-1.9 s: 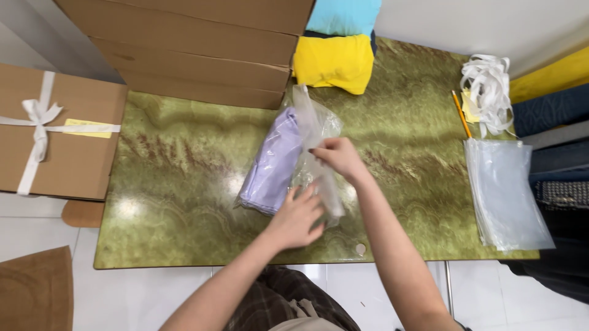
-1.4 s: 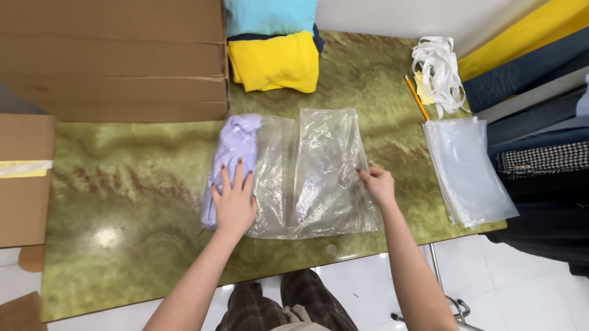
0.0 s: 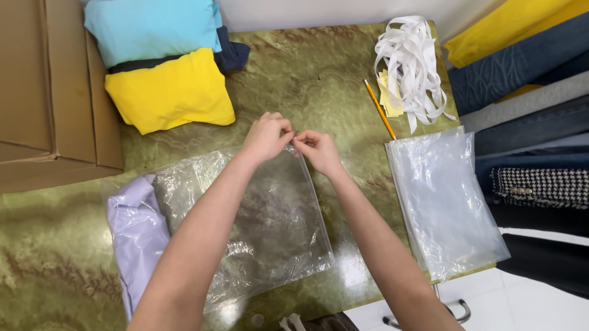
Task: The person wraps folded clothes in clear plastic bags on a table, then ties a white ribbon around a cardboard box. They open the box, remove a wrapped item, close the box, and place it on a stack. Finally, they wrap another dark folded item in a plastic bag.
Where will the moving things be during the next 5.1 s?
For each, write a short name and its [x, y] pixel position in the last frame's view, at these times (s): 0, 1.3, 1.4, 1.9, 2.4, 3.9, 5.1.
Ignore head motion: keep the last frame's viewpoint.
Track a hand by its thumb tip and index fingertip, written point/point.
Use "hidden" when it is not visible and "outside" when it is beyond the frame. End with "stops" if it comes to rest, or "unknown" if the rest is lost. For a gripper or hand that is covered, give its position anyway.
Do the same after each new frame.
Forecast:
clear plastic zip bag: [244, 230] [226, 210] [214, 212] [212, 212] [211, 211] [209, 278] [237, 275]
folded lavender garment: [140, 239] [140, 239] [140, 239] [140, 239] [140, 239] [140, 239] [184, 264]
left hand: [293, 135]/[289, 140] [257, 121]/[242, 118] [265, 145]/[250, 138] [281, 208]/[274, 194] [295, 190]/[284, 193] outside [135, 268]/[132, 247]
right hand: [293, 144]/[292, 141] [326, 226]/[322, 211] [319, 221]/[321, 193] [306, 212]/[312, 190] [304, 194]/[308, 195] [171, 258]/[153, 230] [174, 286]/[170, 259]

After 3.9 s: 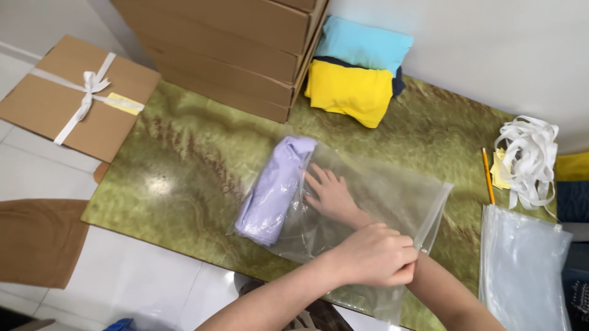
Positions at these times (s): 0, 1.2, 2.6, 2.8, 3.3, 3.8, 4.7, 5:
clear plastic zip bag: [354, 216] [346, 236] [325, 240] [327, 232] [326, 224] [322, 225] [326, 199] [328, 191]
folded lavender garment: [275, 189] [296, 210] [367, 236] [369, 219] [430, 262] [446, 273] [460, 243] [465, 169]
left hand: [410, 260]/[396, 262] [270, 192]/[271, 177] [323, 190]/[325, 171] [316, 180]/[316, 161] [316, 174]/[312, 155] [304, 169]/[295, 151] [367, 179]/[362, 157] [366, 177]/[362, 157]
right hand: [304, 197]/[302, 170] [295, 218]/[300, 198] [344, 249]/[360, 213] [349, 231]/[362, 199] [409, 259]/[431, 242] [423, 264]/[450, 255] [441, 219]/[465, 212] [442, 154]/[463, 142]

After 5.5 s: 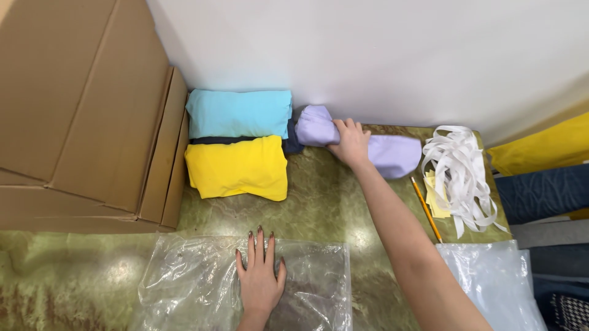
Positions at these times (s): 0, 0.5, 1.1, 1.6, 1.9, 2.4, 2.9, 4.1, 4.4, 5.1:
clear plastic zip bag: [241, 290] [242, 294] [240, 326] [244, 320] outside outside outside outside outside [226, 328]
folded lavender garment: [359, 144] [353, 131] [350, 135] stops
left hand: [281, 261]/[273, 236] [281, 259]/[272, 235] [280, 260]/[272, 237] [206, 307]/[198, 285] outside/[155, 311] outside/[183, 302] [203, 301]/[195, 271] outside outside outside
right hand: [328, 147]/[334, 122] [327, 154]/[344, 124] [332, 280]/[356, 263] [326, 325]/[341, 318] outside/[333, 329] outside [389, 325]/outside outside outside outside/[284, 305]

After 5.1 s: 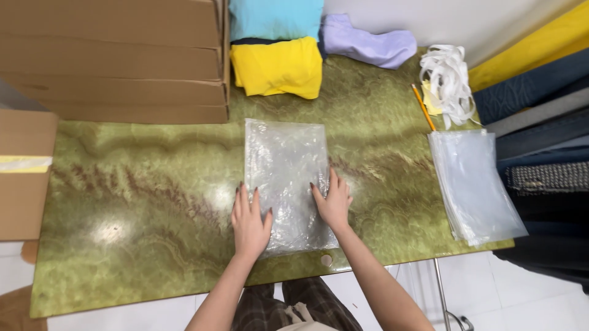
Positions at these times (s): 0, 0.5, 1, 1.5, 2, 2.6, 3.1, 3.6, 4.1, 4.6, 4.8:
clear plastic zip bag: [288, 187] [309, 202] [444, 193] [477, 184] [466, 183] stops
left hand: [271, 211]/[257, 190] [286, 198]/[280, 195] [427, 193]/[422, 190] [477, 186]/[467, 161] [473, 189]/[465, 169] [404, 199]/[392, 181] [291, 232]/[274, 211] [201, 246]/[179, 224] [92, 240]/[70, 219] outside outside
right hand: [312, 186]/[331, 168] [346, 193]/[347, 186] [487, 190]/[491, 180] [512, 178]/[528, 164] [480, 178]/[491, 165] [429, 180]/[433, 166] [333, 216]/[340, 196] [230, 234]/[236, 209] [113, 227]/[128, 200] [24, 239]/[42, 215] outside

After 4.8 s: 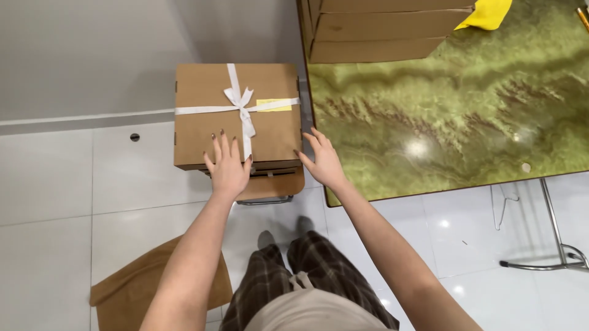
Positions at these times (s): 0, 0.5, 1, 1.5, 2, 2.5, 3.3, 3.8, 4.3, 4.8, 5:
flat cardboard box: [238, 115] [238, 115] [237, 116] [214, 108] [197, 125] [189, 123] [394, 158] [482, 122] [535, 102] [560, 84] [559, 81]
white ribbon: [242, 108] [242, 108] [240, 107] [217, 100] [201, 113] [198, 106] [414, 149] [496, 114] [551, 96] [569, 78] [567, 76]
yellow paper note: [273, 105] [273, 105] [272, 104] [249, 98] [233, 110] [239, 101] [454, 149] [539, 113] outside outside outside
left hand: [250, 158]/[236, 141] [198, 141]/[173, 126] [187, 117]/[165, 120] [151, 86]/[149, 96] [141, 115]/[134, 118] [112, 117]/[119, 116] [366, 156]/[331, 139] [460, 127]/[442, 101] [526, 104]/[509, 80] [556, 91]/[542, 72] [555, 90]/[539, 71]
right hand: [298, 154]/[304, 135] [277, 125]/[300, 105] [267, 107]/[295, 95] [250, 110]/[274, 93] [229, 118]/[254, 103] [235, 116]/[270, 92] [465, 165]/[478, 153] [549, 125]/[562, 117] outside outside outside

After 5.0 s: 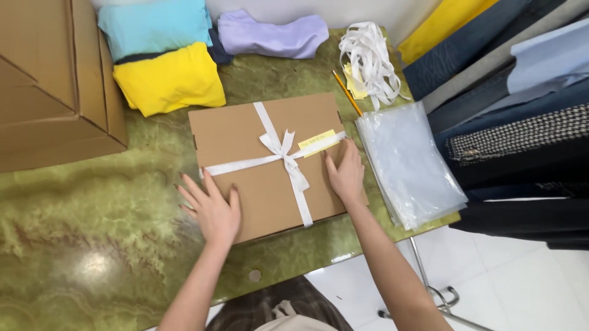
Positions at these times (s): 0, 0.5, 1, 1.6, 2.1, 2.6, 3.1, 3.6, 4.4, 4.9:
flat cardboard box: [276, 164] [269, 163] [274, 166] [279, 160] [280, 160] [278, 150] [273, 158] [273, 161] stops
yellow paper note: [318, 143] [316, 140] [315, 139] [342, 94] [352, 82] stops
left hand: [235, 190]/[204, 172] [319, 182]/[314, 154] [320, 173]/[313, 149] [297, 149]/[293, 131] [294, 146]/[286, 130] [265, 140]/[253, 126] [266, 155]/[252, 135] [268, 157]/[253, 136] [271, 159]/[259, 140] [277, 164]/[274, 149]
right hand: [325, 155]/[344, 138] [327, 143]/[335, 132] [318, 138]/[319, 129] [341, 89]/[343, 87] [356, 79]/[359, 77] [309, 127]/[308, 121] [300, 94]/[301, 97] [313, 117]/[327, 112] [335, 81]/[335, 75] [296, 160]/[295, 142]

